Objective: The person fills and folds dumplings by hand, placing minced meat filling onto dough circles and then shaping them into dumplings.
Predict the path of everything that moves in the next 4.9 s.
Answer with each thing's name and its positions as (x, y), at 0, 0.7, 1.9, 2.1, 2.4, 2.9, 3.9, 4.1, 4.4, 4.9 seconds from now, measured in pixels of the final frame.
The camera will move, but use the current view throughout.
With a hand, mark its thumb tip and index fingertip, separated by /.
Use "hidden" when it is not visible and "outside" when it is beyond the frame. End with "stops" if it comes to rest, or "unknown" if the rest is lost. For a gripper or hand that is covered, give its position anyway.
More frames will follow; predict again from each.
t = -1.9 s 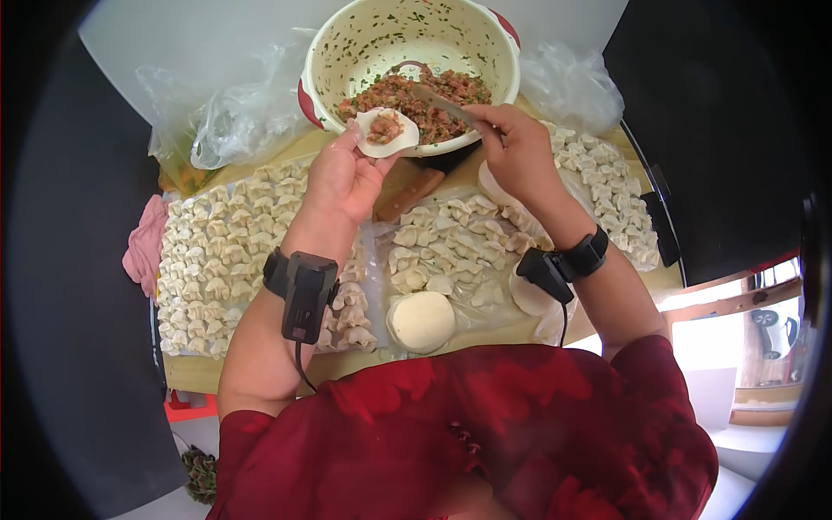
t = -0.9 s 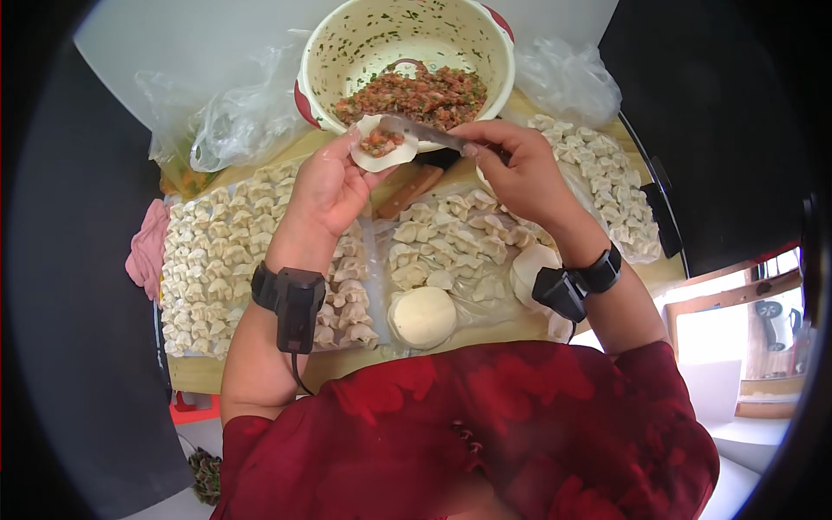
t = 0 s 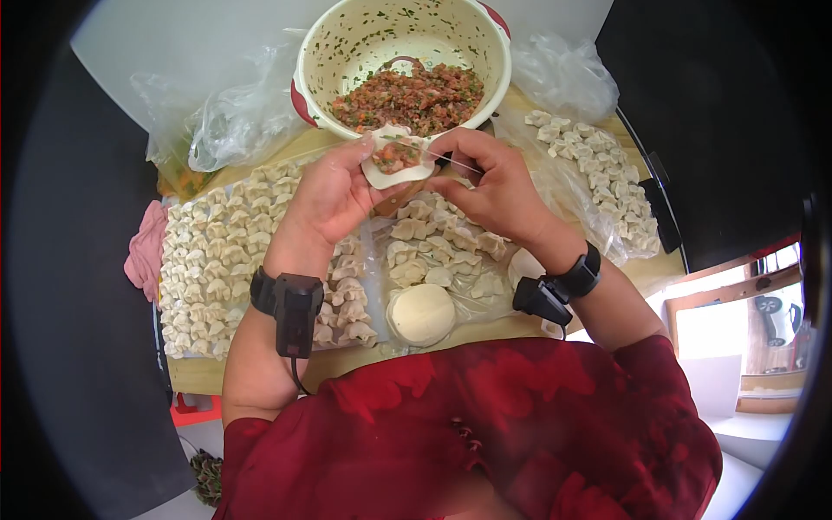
flat metal filling spatula: (445, 159) (445, 102) (439, 106) (460, 115) (531, 131) (589, 142) (594, 144) (567, 133) (453, 123) (417, 120)
dumpling wrapper with meat filling: (397, 157) (406, 162) (448, 154) (466, 168) (494, 178) (579, 169) hidden hidden hidden hidden
round dumpling wrapper: hidden hidden hidden hidden (552, 274) (552, 274) (519, 233) (472, 215) (399, 196) (346, 184)
left hand: (368, 135)/(392, 131) (396, 153)/(414, 149) (438, 147)/(433, 143) (447, 151)/(443, 147) (482, 167)/(479, 158) (524, 244)/(536, 221) (505, 208)/(516, 210) (456, 187)/(472, 186) (389, 178)/(398, 166) (330, 171)/(336, 162)
right hand: (438, 180)/(441, 159) (420, 151)/(431, 146) (461, 152)/(467, 150) (482, 159)/(486, 144) (515, 173)/(518, 158) (580, 168)/(578, 159) (585, 162)/(586, 155) (572, 154)/(564, 148) (489, 120)/(478, 111) (449, 108)/(426, 102)

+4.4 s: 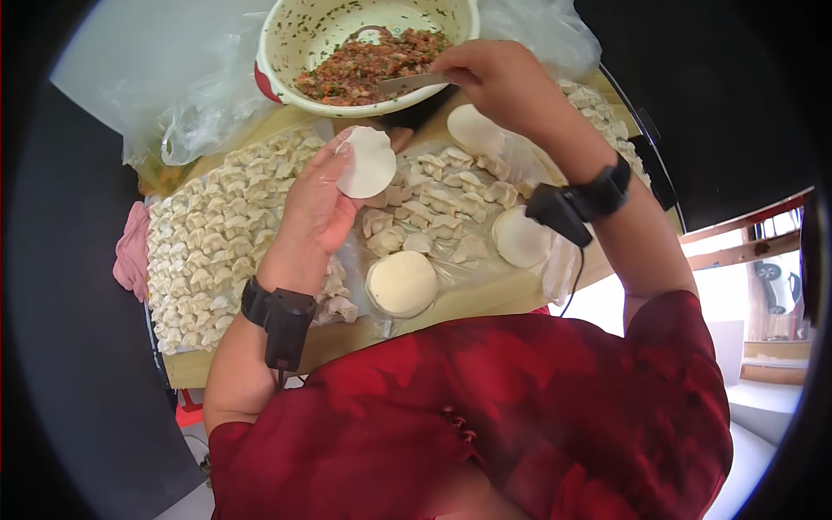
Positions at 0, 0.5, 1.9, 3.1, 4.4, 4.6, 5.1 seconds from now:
flat metal filling spatula: (416, 82) (383, 85) (364, 109) (367, 84) (381, 78) (373, 98) (387, 56)
round dumpling wrapper: (365, 162) (312, 157) (341, 140) (345, 110) (349, 116) (349, 117) (345, 103)
left hand: (352, 145)/(363, 133) (294, 145)/(301, 136) (310, 130)/(333, 116) (315, 97)/(337, 88) (310, 102)/(342, 88) (315, 101)/(343, 90) (314, 89)/(341, 82)
right hand: (454, 75)/(441, 67) (415, 69)/(390, 66) (429, 110)/(392, 100) (422, 84)/(389, 72) (396, 111)/(399, 94) (414, 95)/(396, 86) (412, 69)/(407, 61)

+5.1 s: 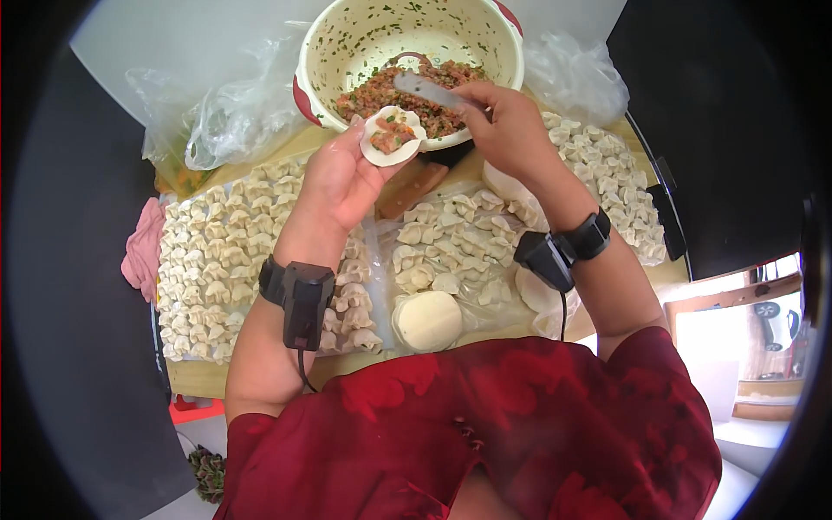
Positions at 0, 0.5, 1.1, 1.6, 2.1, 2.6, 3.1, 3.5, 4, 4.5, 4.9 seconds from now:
flat metal filling spatula: (438, 94) (405, 128) (420, 106) (417, 113) (443, 109) (430, 129) (476, 137) (581, 148) (600, 189) (606, 186) (608, 181)
round dumpling wrapper: (391, 136) (388, 154) (405, 149) (399, 150) (415, 152) (432, 160) (467, 172) (581, 183) (585, 191) (594, 193) hidden
left hand: (362, 118)/(388, 113) (359, 125)/(390, 117) (376, 130)/(407, 128) (383, 142)/(391, 133) (393, 149)/(399, 136) (416, 158)/(410, 148) (449, 168)/(443, 157) (519, 230)/(527, 207) (537, 313)/(555, 299) (543, 307)/(549, 300) (547, 277)/(547, 275)
right hand: (462, 112)/(457, 102) (423, 160)/(429, 140) (425, 150)/(434, 143) (419, 157)/(430, 144) (431, 157)/(442, 149) (456, 161)/(451, 146) (495, 183)/(501, 165) (590, 188)/(591, 174) (593, 192)/(590, 186) (604, 191)/(600, 182) (609, 210)/(603, 200)

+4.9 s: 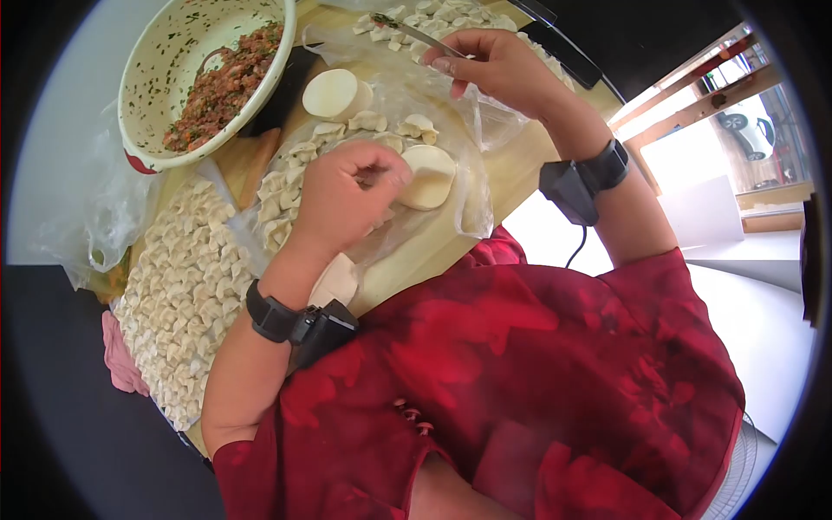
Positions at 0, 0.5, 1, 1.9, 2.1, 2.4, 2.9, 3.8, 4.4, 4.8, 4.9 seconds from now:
flat metal filling spatula: (420, 36) (361, 114) (391, 130) (421, 121) (396, 115) (396, 87) (381, 93) (396, 122) (425, 122) (436, 117) (438, 118)
round dumpling wrapper: (419, 172) (373, 178) (398, 186) (411, 178) (415, 175) (359, 159) (361, 159) (397, 182) (397, 172) (353, 158) (341, 158)
left hand: (399, 174)/(400, 171) (355, 162)/(357, 160) (386, 179)/(383, 177) (376, 170)/(387, 163) (359, 162)/(387, 162) (340, 161)/(357, 146) (340, 161)/(335, 141) (384, 178)/(387, 175) (387, 180)/(391, 175) (320, 169)/(340, 153) (300, 168)/(322, 150)
right hand: (438, 64)/(431, 59) (374, 157)/(384, 157) (403, 174)/(408, 172) (424, 167)/(429, 160) (412, 160)/(418, 153) (392, 145)/(405, 146) (379, 154)/(386, 145) (403, 174)/(409, 171) (422, 168)/(426, 162) (424, 169)/(432, 154) (428, 171)/(434, 156)

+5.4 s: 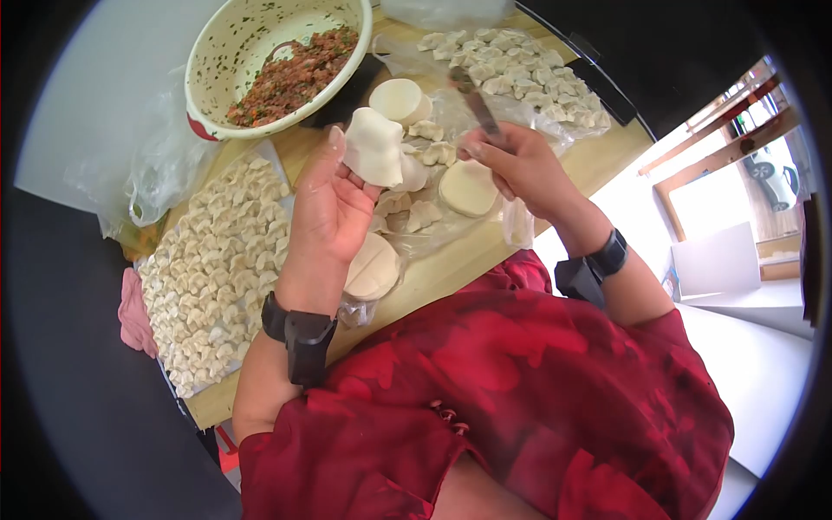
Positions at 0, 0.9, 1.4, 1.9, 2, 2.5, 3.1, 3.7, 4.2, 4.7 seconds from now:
flat metal filling spatula: (477, 105) (412, 140) (460, 132) (335, 68) (300, 70) (272, 97) (273, 108) (280, 132) (289, 139) (292, 137)
round dumpling wrapper: (373, 147) (362, 158) (309, 161) (287, 169) (285, 167) (276, 155) (275, 150) (272, 159) (279, 161) (280, 163)
round dumpling wrapper: (411, 173) (420, 208) (463, 184) (446, 181) stops
left hand: (332, 137)/(347, 127) (323, 139)/(339, 124) (270, 153)/(292, 136) (257, 167)/(276, 152) (254, 166)/(273, 152) (247, 157)/(263, 141) (244, 150)/(260, 136) (240, 158)/(261, 143) (241, 155)/(270, 140) (244, 158)/(271, 144)
right hand: (474, 147)/(471, 145) (417, 189)/(407, 169) (464, 173)/(474, 167) (366, 70)/(360, 65) (322, 62)/(318, 57) (288, 80)/(280, 85) (300, 95)/(288, 94) (325, 121)/(294, 121) (350, 122)/(311, 119) (351, 124)/(312, 120)

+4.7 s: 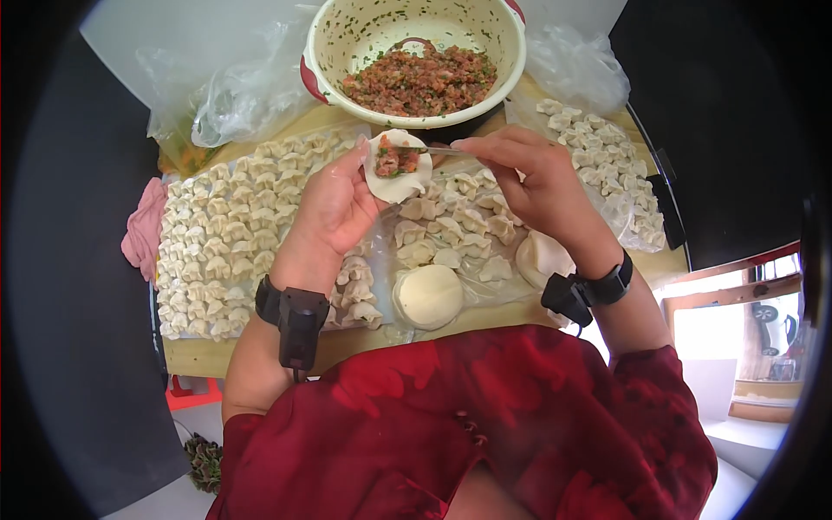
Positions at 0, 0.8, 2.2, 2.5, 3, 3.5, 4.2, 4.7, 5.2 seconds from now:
flat metal filling spatula: (434, 151) (440, 134) (443, 107) (463, 103) (461, 134) (463, 140) (498, 141) (614, 178) (614, 193)
round dumpling wrapper: (398, 165) (408, 159) (420, 146) (434, 147) (453, 160) (457, 168) (494, 178) (599, 188) (602, 199)
left hand: (364, 141)/(395, 140) (371, 120)/(406, 122) (413, 133)/(430, 130) (415, 136)/(427, 134) (441, 162)/(439, 147) (450, 165)/(446, 156) (484, 170)/(478, 165) (557, 210)/(564, 190) (538, 274)/(552, 257)
right hand: (494, 169)/(466, 148) (488, 144)/(460, 130) (445, 147)/(447, 144) (458, 148)/(461, 147) (474, 169)/(477, 155) (481, 174)/(483, 171) (516, 186)/(523, 170) (604, 185)/(607, 175) (606, 194)/(607, 189)

